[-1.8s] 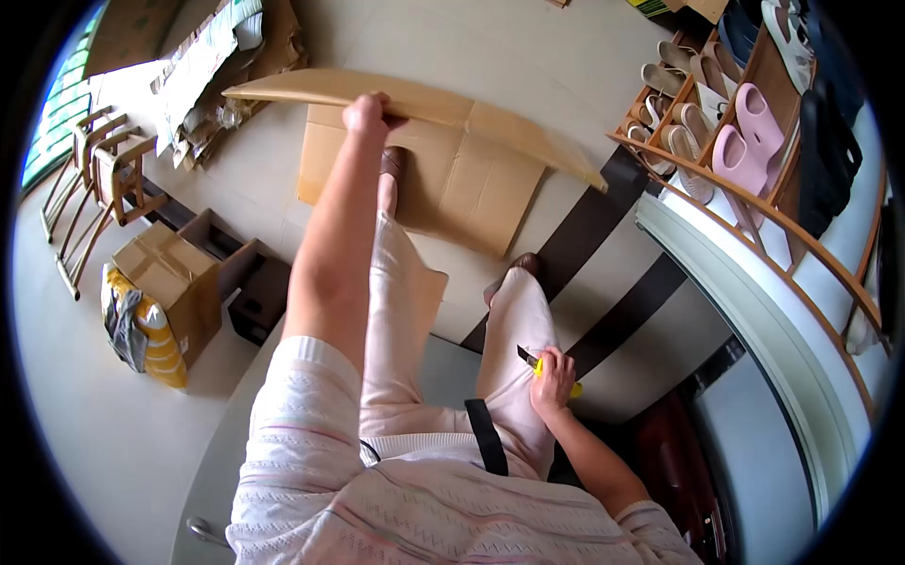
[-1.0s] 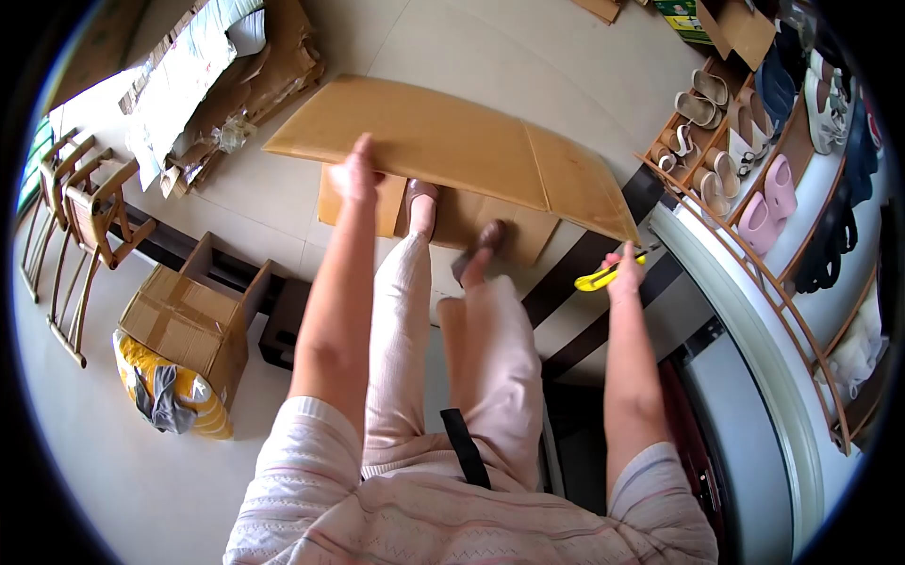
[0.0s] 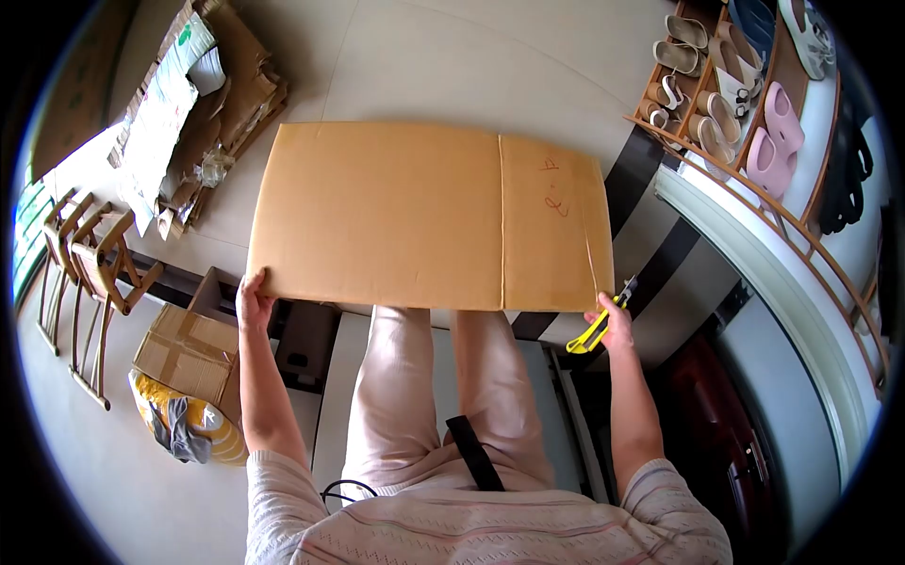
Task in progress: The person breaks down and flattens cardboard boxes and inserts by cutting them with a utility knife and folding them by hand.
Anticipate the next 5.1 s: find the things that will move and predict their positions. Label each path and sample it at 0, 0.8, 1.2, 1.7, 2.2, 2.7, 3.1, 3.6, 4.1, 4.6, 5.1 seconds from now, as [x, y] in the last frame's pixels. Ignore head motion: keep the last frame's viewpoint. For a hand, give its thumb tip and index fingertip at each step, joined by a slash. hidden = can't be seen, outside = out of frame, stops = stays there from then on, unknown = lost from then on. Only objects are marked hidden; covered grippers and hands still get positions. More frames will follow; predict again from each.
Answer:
large flattened brown cardboard box: [431, 215] [430, 220] [421, 258] [421, 272] [426, 263] [453, 199] [445, 201] [442, 201] [432, 189] [417, 212] [421, 178]
yellow utility knife: [600, 323] [579, 327] [595, 368] [601, 385] [608, 355] [656, 265] [630, 283] [595, 302] [604, 294] [614, 317] [610, 286]
left hand: [259, 269]/[262, 263] [445, 139]/[435, 121] [441, 182]/[430, 165] [439, 212]/[428, 191] [414, 362]/[420, 297] [411, 214]/[425, 201] [418, 239]/[417, 228] [416, 265]/[417, 243] [435, 112]/[430, 103] [432, 136]/[426, 129] [394, 165]/[377, 124]
right hand: [601, 294]/[601, 295] [581, 301]/[581, 299] [601, 341]/[598, 335] [608, 360]/[609, 345] [616, 334]/[624, 314] [662, 238]/[662, 227] [637, 254]/[640, 248] [599, 281]/[605, 278] [604, 272]/[610, 270] [619, 292]/[625, 288] [614, 261]/[621, 260]

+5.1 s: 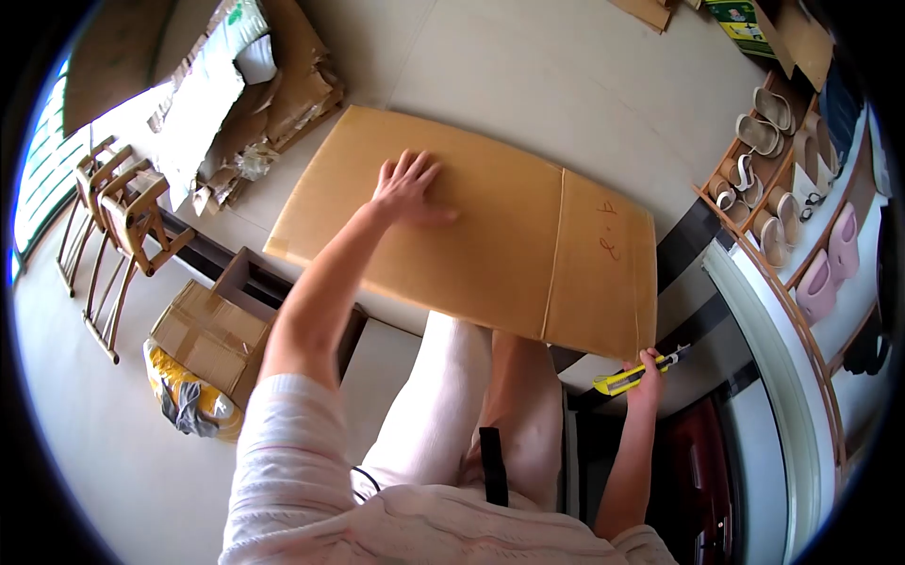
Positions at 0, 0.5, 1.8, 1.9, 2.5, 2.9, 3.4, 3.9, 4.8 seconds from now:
large flattened brown cardboard box: [474, 233] [480, 187] [479, 200] [475, 202] [473, 238] [464, 235] [451, 243] [455, 248] [451, 250]
yellow utility knife: [633, 374] [686, 297] [607, 281] [604, 286] [622, 310] [580, 335] [585, 346] [599, 345] [590, 343]
left hand: [447, 214]/[436, 162] [399, 178]/[418, 162] [407, 215]/[409, 201] [402, 222]/[403, 208] [407, 250]/[401, 239] [388, 272]/[388, 255] [309, 184]/[302, 201] [313, 203]/[308, 220] [304, 233]/[300, 244]
right hand: [644, 352]/[651, 351] [702, 267]/[702, 264] [594, 266]/[593, 258] [587, 271]/[587, 268] [609, 301]/[604, 294] [565, 322]/[566, 320] [573, 337]/[574, 331] [584, 334]/[587, 328] [574, 332]/[576, 328]

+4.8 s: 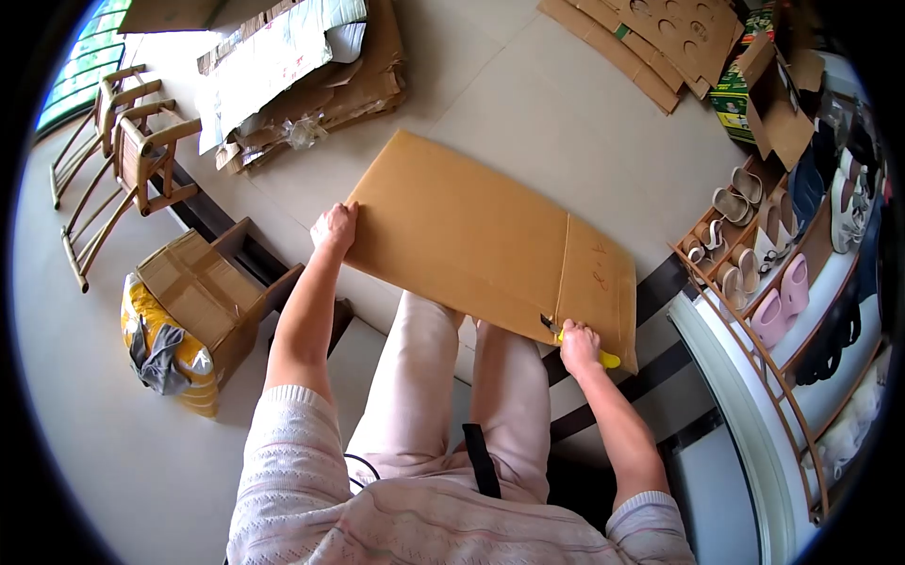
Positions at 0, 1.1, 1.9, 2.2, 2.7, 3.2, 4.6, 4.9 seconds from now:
large flattened brown cardboard box: [485, 247] [484, 261] [482, 254] [479, 257] [485, 258] [480, 257] [462, 261] [464, 261]
yellow utility knife: [581, 346] [551, 363] [542, 355] [532, 362] [522, 359] [565, 254] [525, 255] [495, 317]
left hand: [355, 203]/[342, 214] [470, 227]/[463, 187] [460, 231]/[464, 187] [457, 236]/[460, 192] [456, 237]/[454, 195] [457, 236]/[457, 193] [454, 247]/[450, 215] [456, 246]/[449, 214]
right hand: [569, 335]/[570, 333] [542, 353]/[545, 348] [532, 345]/[535, 341] [522, 349]/[526, 346] [511, 347]/[515, 344] [556, 253]/[572, 236] [526, 264]/[536, 239] [485, 330]/[498, 296]

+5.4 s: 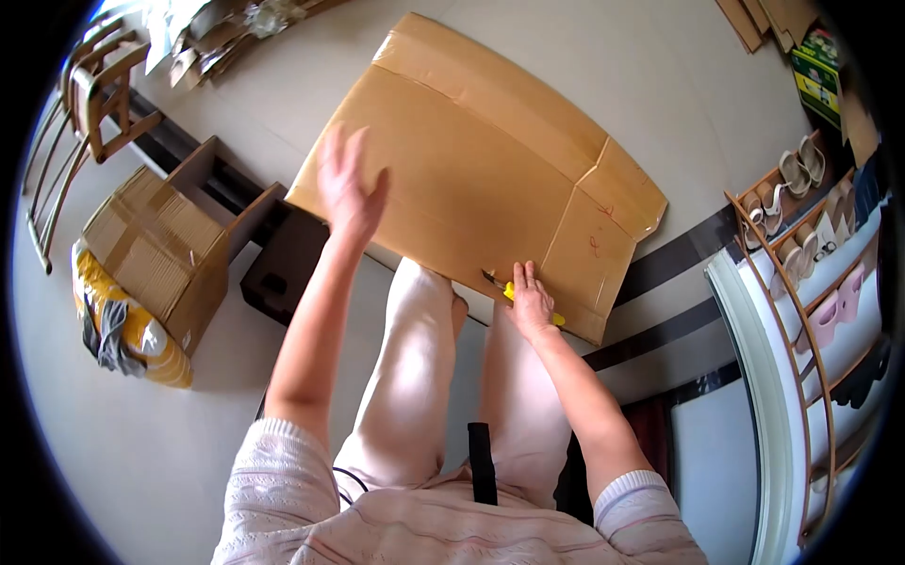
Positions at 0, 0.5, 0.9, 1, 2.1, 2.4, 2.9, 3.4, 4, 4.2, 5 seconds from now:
large flattened brown cardboard box: [481, 177] [500, 153] [515, 146] [522, 148] [565, 133] [560, 127] [501, 116] stops
yellow utility knife: [520, 298] [520, 286] [508, 283] [505, 283] [550, 409] [558, 383] [586, 368] [740, 454] [719, 489] [704, 499] [783, 396]
left hand: [382, 171]/[365, 131] [398, 209]/[388, 208] [395, 207]/[395, 203] [394, 209]/[391, 203] [415, 185]/[401, 188] [414, 183]/[400, 186] [383, 302]/[376, 288] [365, 423]/[357, 401] [245, 392]/[244, 369] [230, 386]/[232, 362] [208, 360]/[213, 337]
right hand: [510, 309]/[520, 264] [515, 305]/[524, 259] [504, 297]/[517, 257] [502, 293]/[512, 258] [550, 403]/[543, 388] [560, 384]/[550, 364] [583, 370]/[579, 354] [737, 462]/[745, 448] [702, 498]/[717, 484] [686, 507]/[704, 491] [770, 406]/[779, 394]

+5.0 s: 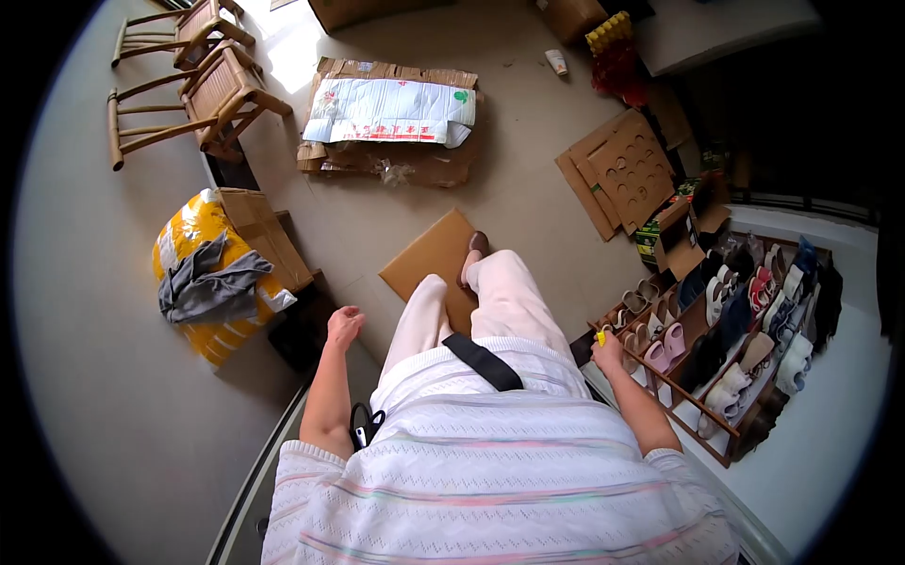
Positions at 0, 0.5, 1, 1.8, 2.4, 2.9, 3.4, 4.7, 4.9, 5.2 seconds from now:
yellow utility knife: [601, 338] [617, 313] [593, 376] [626, 373] [620, 394] [623, 395] [613, 411] [616, 391] [610, 386] [625, 379]
left hand: [363, 317]/[359, 310] [372, 302]/[369, 297] [353, 337]/[349, 330] [404, 326]/[397, 320] [440, 281]/[433, 273] [465, 277]/[456, 270] [470, 266]/[462, 257] [460, 255]/[453, 245] [453, 244]/[445, 235] [460, 256]/[451, 248]
right hand: [598, 343]/[599, 338] [611, 316]/[613, 312] [587, 382]/[588, 376] [621, 374]/[621, 372] [614, 395]/[615, 392] [621, 392]/[622, 390] [610, 408]/[609, 407] [613, 384]/[611, 387] [607, 379]/[605, 381] [621, 376]/[621, 373]

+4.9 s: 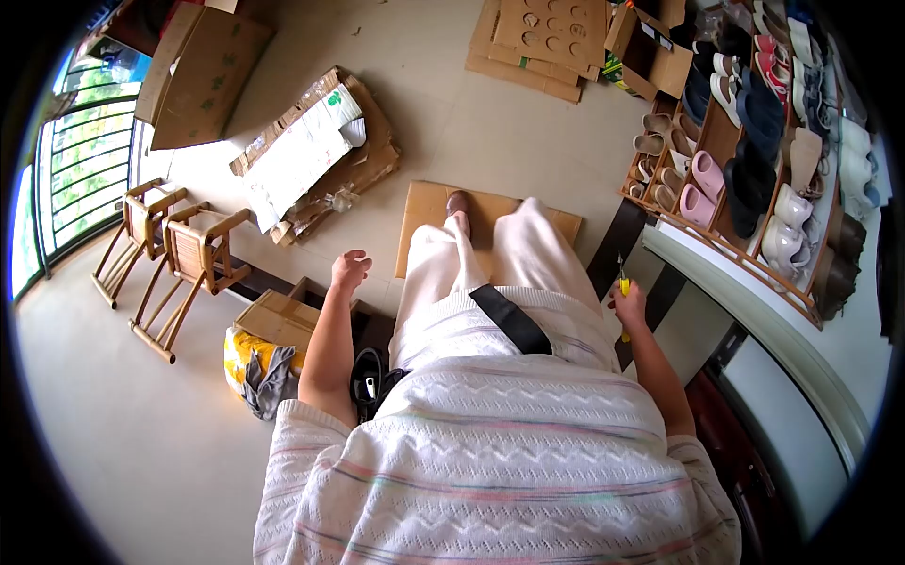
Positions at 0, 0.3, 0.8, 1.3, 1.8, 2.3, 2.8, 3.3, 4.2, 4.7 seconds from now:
yellow utility knife: [624, 290] [644, 271] [626, 275] [613, 264] [634, 299] [602, 337] [643, 335] [643, 337] [626, 300] [627, 320]
left hand: [370, 261]/[365, 254] [384, 265]/[378, 259] [353, 246]/[349, 240] [348, 256]/[344, 250] [387, 269]/[382, 263] [369, 288]/[365, 280] [424, 323]/[418, 315] [436, 335]/[431, 327] [492, 369]/[484, 365] [509, 344]/[501, 339]
right hand: [615, 284]/[617, 286] [636, 269]/[636, 264] [617, 273]/[618, 269] [604, 262]/[604, 257] [626, 296]/[626, 292] [594, 333]/[595, 330] [635, 333]/[634, 328] [637, 336]/[637, 330] [623, 307]/[622, 298] [627, 322]/[624, 317]

